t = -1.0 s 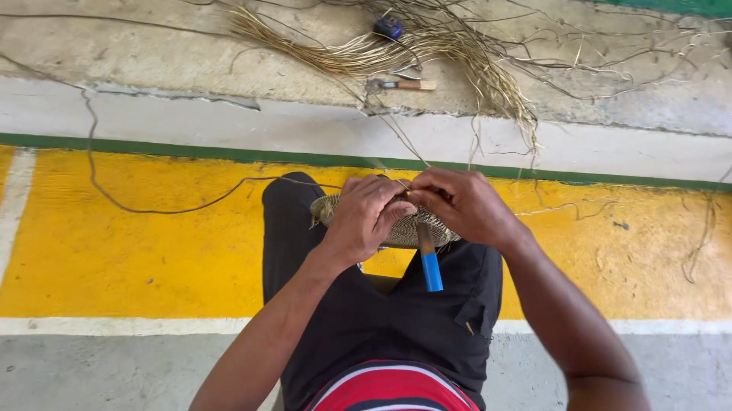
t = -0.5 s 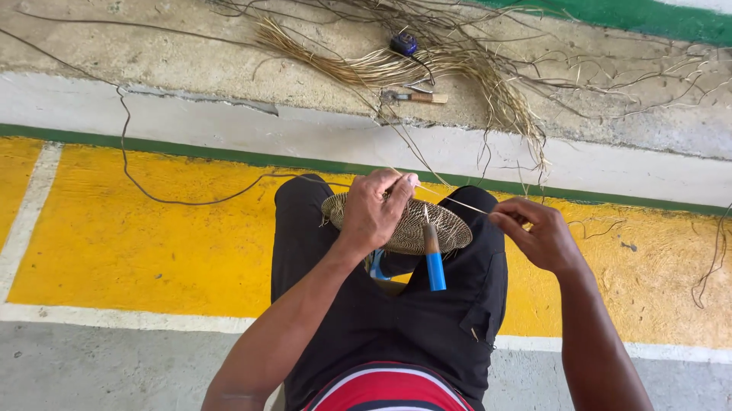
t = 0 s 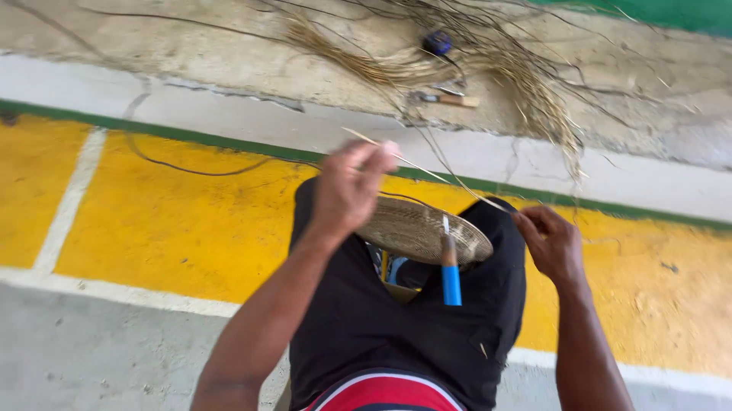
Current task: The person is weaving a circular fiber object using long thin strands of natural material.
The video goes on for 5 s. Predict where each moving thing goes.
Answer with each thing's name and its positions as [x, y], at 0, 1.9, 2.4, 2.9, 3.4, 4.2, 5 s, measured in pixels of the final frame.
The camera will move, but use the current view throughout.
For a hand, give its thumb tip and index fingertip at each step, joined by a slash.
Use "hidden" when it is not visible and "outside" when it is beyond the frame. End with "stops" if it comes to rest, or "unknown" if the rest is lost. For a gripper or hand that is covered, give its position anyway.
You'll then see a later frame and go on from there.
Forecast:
thin pale weaving strand: [429, 174] [366, 242] [388, 277] [382, 268] [372, 270] [476, 171] [488, 193]
small wooden-handled knife: [447, 99] [447, 99] [447, 99] [455, 118] [495, 94] [526, 170] [522, 187]
left hand: [387, 152]/[391, 160] [212, 189]/[225, 177] [450, 173]/[446, 181] [432, 174]/[441, 187] [430, 153]/[438, 168] [466, 183]/[461, 189] [475, 204]/[469, 212]
right hand: [516, 218]/[521, 215] [646, 201]/[652, 217] [493, 140]/[492, 134] [451, 128]/[444, 123] [482, 115]/[477, 112] [493, 187]/[482, 178] [483, 208]/[484, 189]

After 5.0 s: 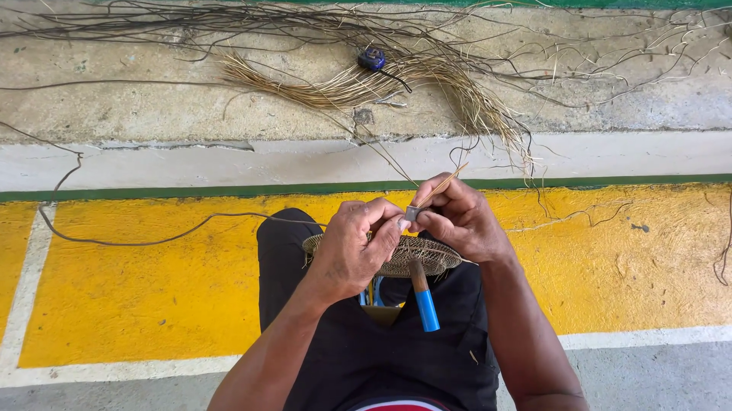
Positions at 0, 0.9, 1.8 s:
thin pale weaving strand: [421, 205] [420, 209] [406, 219]
small wooden-handled knife: [415, 213] [417, 215] [488, 183]
left hand: [406, 221]/[404, 228] [405, 225]/[411, 235] [395, 232]/[398, 243]
right hand: [422, 220]/[418, 200] [423, 218]/[422, 202] [494, 175]/[490, 158]

